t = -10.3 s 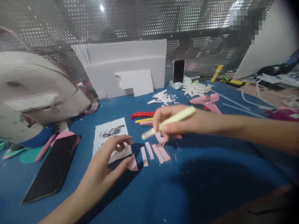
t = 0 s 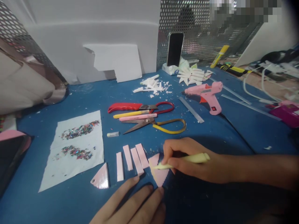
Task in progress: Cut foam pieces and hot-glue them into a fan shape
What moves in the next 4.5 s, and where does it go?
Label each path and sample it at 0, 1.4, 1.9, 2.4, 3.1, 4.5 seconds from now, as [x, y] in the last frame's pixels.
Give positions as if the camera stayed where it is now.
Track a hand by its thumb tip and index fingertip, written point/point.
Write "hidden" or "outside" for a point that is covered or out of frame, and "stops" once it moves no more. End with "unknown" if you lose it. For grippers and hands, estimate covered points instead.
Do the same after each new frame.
pale yellow marker: [183, 161] [186, 167] [186, 170] [181, 163] [178, 158] [180, 163]
right hand: [167, 165]/[173, 168] [169, 172]/[171, 175] [170, 176]/[173, 178] [166, 169]/[167, 167] [166, 166]/[165, 163] [166, 172]/[166, 169]

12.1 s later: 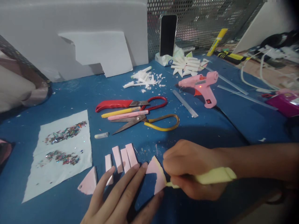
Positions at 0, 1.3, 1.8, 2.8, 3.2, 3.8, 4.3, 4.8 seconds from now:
pale yellow marker: [202, 179] [189, 158] [190, 159] [198, 167] [201, 172] [194, 162] [198, 169] [199, 168]
left hand: [148, 207]/[162, 191] [151, 210]/[162, 192] [150, 211]/[162, 192] [152, 213]/[161, 192] [149, 210]/[162, 192] [150, 211]/[162, 193] [149, 210]/[162, 192] [148, 208]/[162, 192]
right hand: [175, 180]/[189, 179] [162, 158]/[174, 159] [162, 158]/[175, 162] [173, 175]/[185, 178] [172, 173]/[184, 177] [166, 159]/[178, 167] [168, 165]/[182, 172] [170, 170]/[181, 176]

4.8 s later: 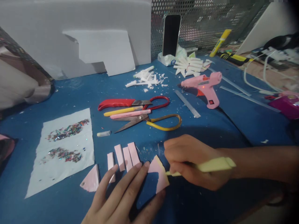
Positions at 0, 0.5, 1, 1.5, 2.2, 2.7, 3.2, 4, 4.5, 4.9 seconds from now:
pale yellow marker: [202, 167] [199, 161] [198, 163] [196, 158] [203, 170] [201, 166] [199, 165] [203, 174] [192, 155] [192, 156]
right hand: [173, 170]/[183, 176] [172, 164]/[183, 171] [170, 160]/[180, 168] [169, 157]/[178, 166] [172, 167]/[183, 173] [172, 167]/[183, 173] [174, 171]/[185, 176] [176, 183]/[189, 182] [165, 157]/[175, 160] [164, 159]/[174, 160]

